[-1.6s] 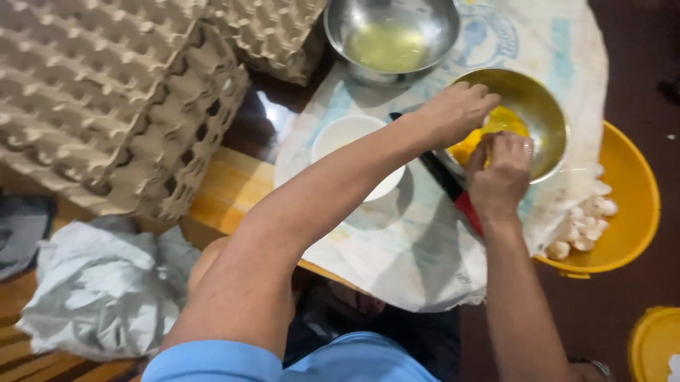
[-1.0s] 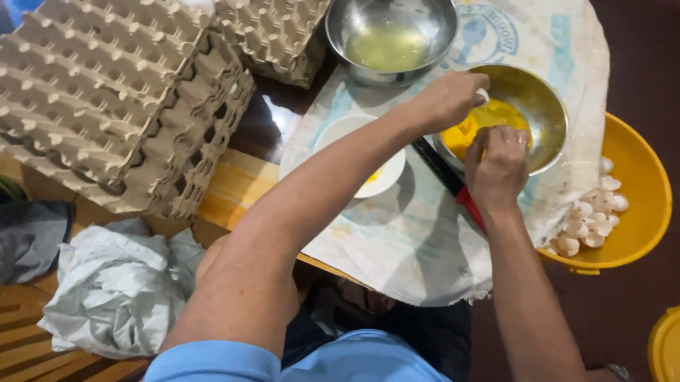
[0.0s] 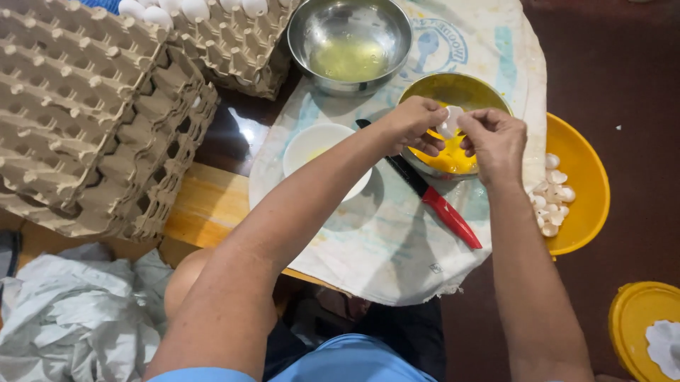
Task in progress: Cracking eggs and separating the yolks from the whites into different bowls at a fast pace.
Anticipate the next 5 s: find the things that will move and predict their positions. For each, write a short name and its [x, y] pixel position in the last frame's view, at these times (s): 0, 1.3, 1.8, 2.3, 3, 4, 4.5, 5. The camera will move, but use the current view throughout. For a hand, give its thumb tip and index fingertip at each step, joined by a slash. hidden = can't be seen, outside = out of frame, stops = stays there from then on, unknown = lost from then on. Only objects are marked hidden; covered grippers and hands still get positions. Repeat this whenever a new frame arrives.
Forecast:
white eggshell half: [450, 121] [345, 143] [330, 147] [326, 139] [313, 137] [411, 127] [454, 123] [464, 127]
left hand: [449, 108]/[444, 113] [273, 111]/[282, 116] [285, 123]/[290, 127] [310, 133]/[314, 140] [304, 136]/[306, 130] [488, 132]/[481, 138] [443, 131]/[444, 129] [460, 128]/[452, 129]
right hand: [458, 114]/[463, 119] [356, 131]/[354, 132] [339, 139]/[337, 140] [325, 123]/[329, 120] [332, 153]/[336, 143] [577, 118]/[572, 116] [559, 177]/[564, 178] [541, 209]/[540, 199]

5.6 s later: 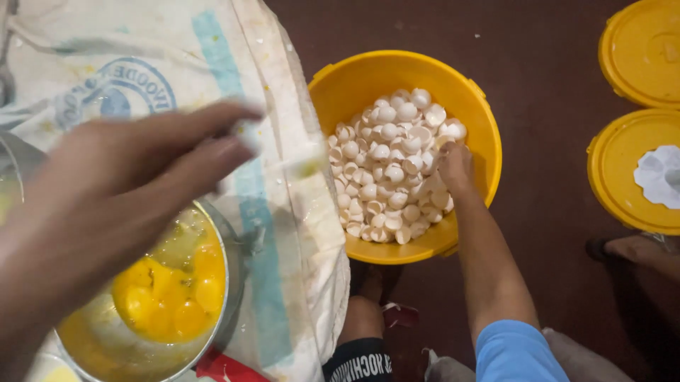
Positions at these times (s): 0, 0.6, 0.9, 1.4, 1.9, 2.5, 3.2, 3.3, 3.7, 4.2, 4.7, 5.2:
white eggshell half: hidden hidden [423, 133] [402, 206] [322, 304] [157, 370] outside outside [69, 366] hidden hidden hidden
left hand: [245, 150]/[265, 113] [359, 295]/[370, 245] [367, 325]/[387, 286] [358, 297]/[354, 248] [320, 289]/[334, 242] outside/[205, 361] outside outside outside outside outside outside
right hand: [447, 156]/[440, 151] [430, 131]/[421, 135] [421, 151]/[418, 152] [417, 227]/[409, 224] [343, 339]/[333, 313] outside outside outside/[24, 381] [69, 349]/[57, 363] [70, 349]/[67, 364] [78, 363]/[66, 375] [64, 366]/[50, 370]

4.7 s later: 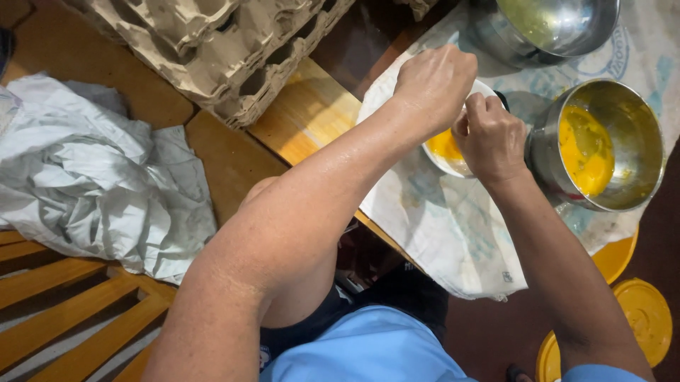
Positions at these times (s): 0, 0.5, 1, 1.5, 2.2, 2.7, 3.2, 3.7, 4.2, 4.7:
white eggshell half: hidden hidden hidden hidden [482, 141] [490, 122] [468, 139] [555, 72] [512, 113] [677, 119]
left hand: [440, 99]/[453, 93] [453, 104]/[462, 93] [444, 99]/[463, 95] [434, 95]/[454, 91] [444, 93]/[460, 94] [434, 87]/[444, 92] [439, 89]/[441, 94] [447, 85]/[445, 87] [439, 84]/[435, 89] [429, 78]/[406, 88]
right hand: [475, 116]/[477, 115] [481, 109]/[482, 104] [469, 111]/[477, 109] [473, 123]/[475, 133] [500, 141]/[500, 145] [506, 121]/[509, 127] [485, 135]/[486, 140] [576, 84]/[580, 101] [522, 120]/[522, 133] outside

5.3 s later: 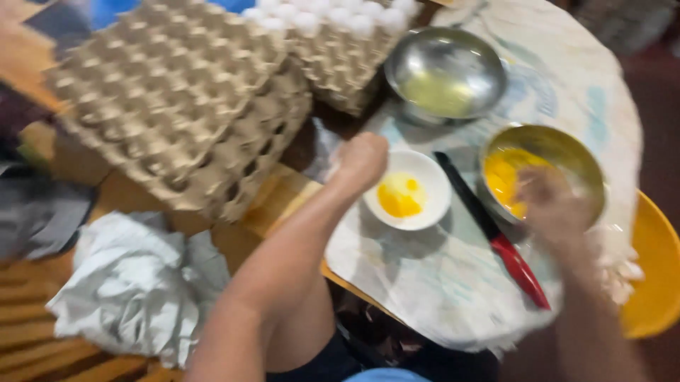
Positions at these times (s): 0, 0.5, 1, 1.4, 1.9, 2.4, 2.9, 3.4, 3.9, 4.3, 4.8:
small white bowl: [407, 190] [408, 188] [417, 181] [531, 152] [572, 151] [597, 139] [589, 157] [619, 144] [595, 150] [605, 147] [636, 139]
left hand: [370, 156]/[377, 157] [389, 154]/[390, 160] [373, 135]/[371, 132] [371, 139]/[374, 137] [382, 150]/[382, 146] [374, 154]/[372, 160] [373, 157]/[372, 164] [370, 160]/[371, 167] [563, 127]/[542, 109] [567, 121]/[550, 126] [598, 105]/[576, 121]
right hand: [533, 189]/[529, 174] [427, 199]/[434, 196] [439, 191]/[449, 180] [558, 169]/[564, 162] [598, 175]/[608, 164] [651, 153]/[654, 134] [645, 160]/[645, 142] [659, 163]/[668, 148] [634, 151]/[635, 141] [651, 150]/outside [628, 198]/[611, 141]

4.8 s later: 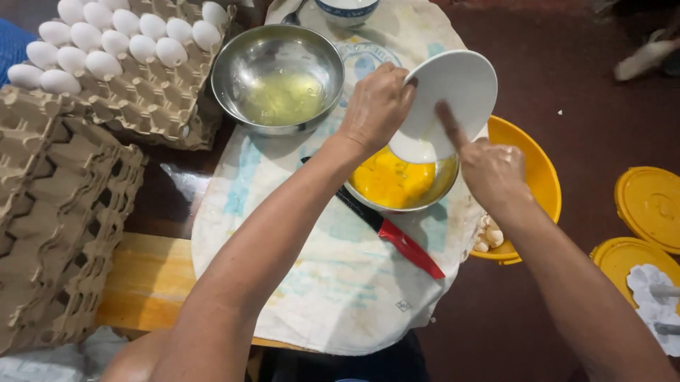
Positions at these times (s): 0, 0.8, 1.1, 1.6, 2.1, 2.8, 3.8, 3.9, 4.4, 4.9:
small white bowl: [443, 106] [441, 85] [430, 69] [299, 201] [302, 223] stops
knife with red handle and black blade: [377, 222] [377, 222] [377, 222] [377, 222] [377, 222] [377, 222] [391, 224] [393, 224] [363, 194] [337, 202]
white egg: [171, 52] [171, 52] [171, 52] [171, 52] [171, 52] [171, 52] [176, 50] [173, 46] [229, 119] [293, 189]
left hand: [411, 78]/[402, 97] [398, 55]/[395, 73] [378, 52]/[378, 67] [276, 183]/[269, 200] [285, 200]/[277, 214] [157, 106]/[161, 102] [178, 58]/[172, 42] [177, 60]/[166, 36] [227, 119]/[230, 114] [292, 180]/[301, 189]
right hand: [471, 154]/[438, 106] [451, 163]/[432, 150] [435, 188]/[406, 173] [430, 164]/[422, 153] [455, 242]/[433, 224] [315, 229]/[304, 218] [403, 246]/[404, 223] [403, 245]/[402, 225] [370, 223]/[370, 200] [339, 231]/[338, 215]

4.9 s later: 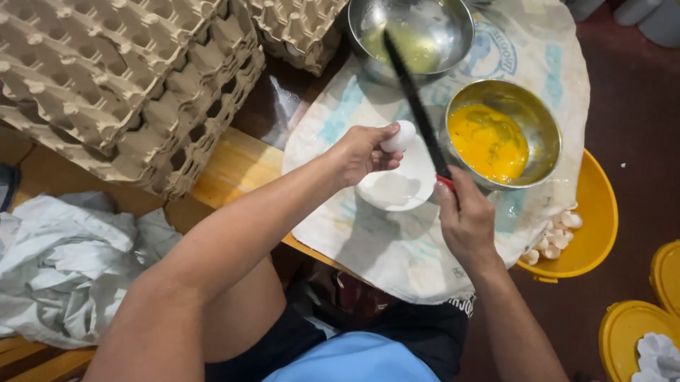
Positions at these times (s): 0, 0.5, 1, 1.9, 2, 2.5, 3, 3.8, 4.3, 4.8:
knife with red handle and black blade: [437, 159] [450, 169] [446, 184] [407, 126] stops
white egg: [397, 136] [387, 144] [394, 154] [402, 160] [400, 162] [395, 162] [394, 164] [391, 152] [396, 154] [389, 153]
left hand: [399, 127]/[398, 140] [390, 130]/[391, 144] [404, 148]/[394, 148] [404, 152]/[406, 146] [401, 154]/[403, 148] [397, 151]/[400, 154] [389, 152]/[399, 149] [383, 146]/[397, 142] [388, 146]/[401, 141] [390, 140]/[393, 138]
right hand: [442, 183]/[443, 168] [455, 192]/[457, 183] [454, 181]/[463, 188] [398, 167]/[403, 146] [397, 165]/[402, 149] [392, 167]/[395, 150] [399, 161]/[403, 145] [419, 156]/[426, 137] [599, 147]/[587, 130] [404, 177]/[396, 153]

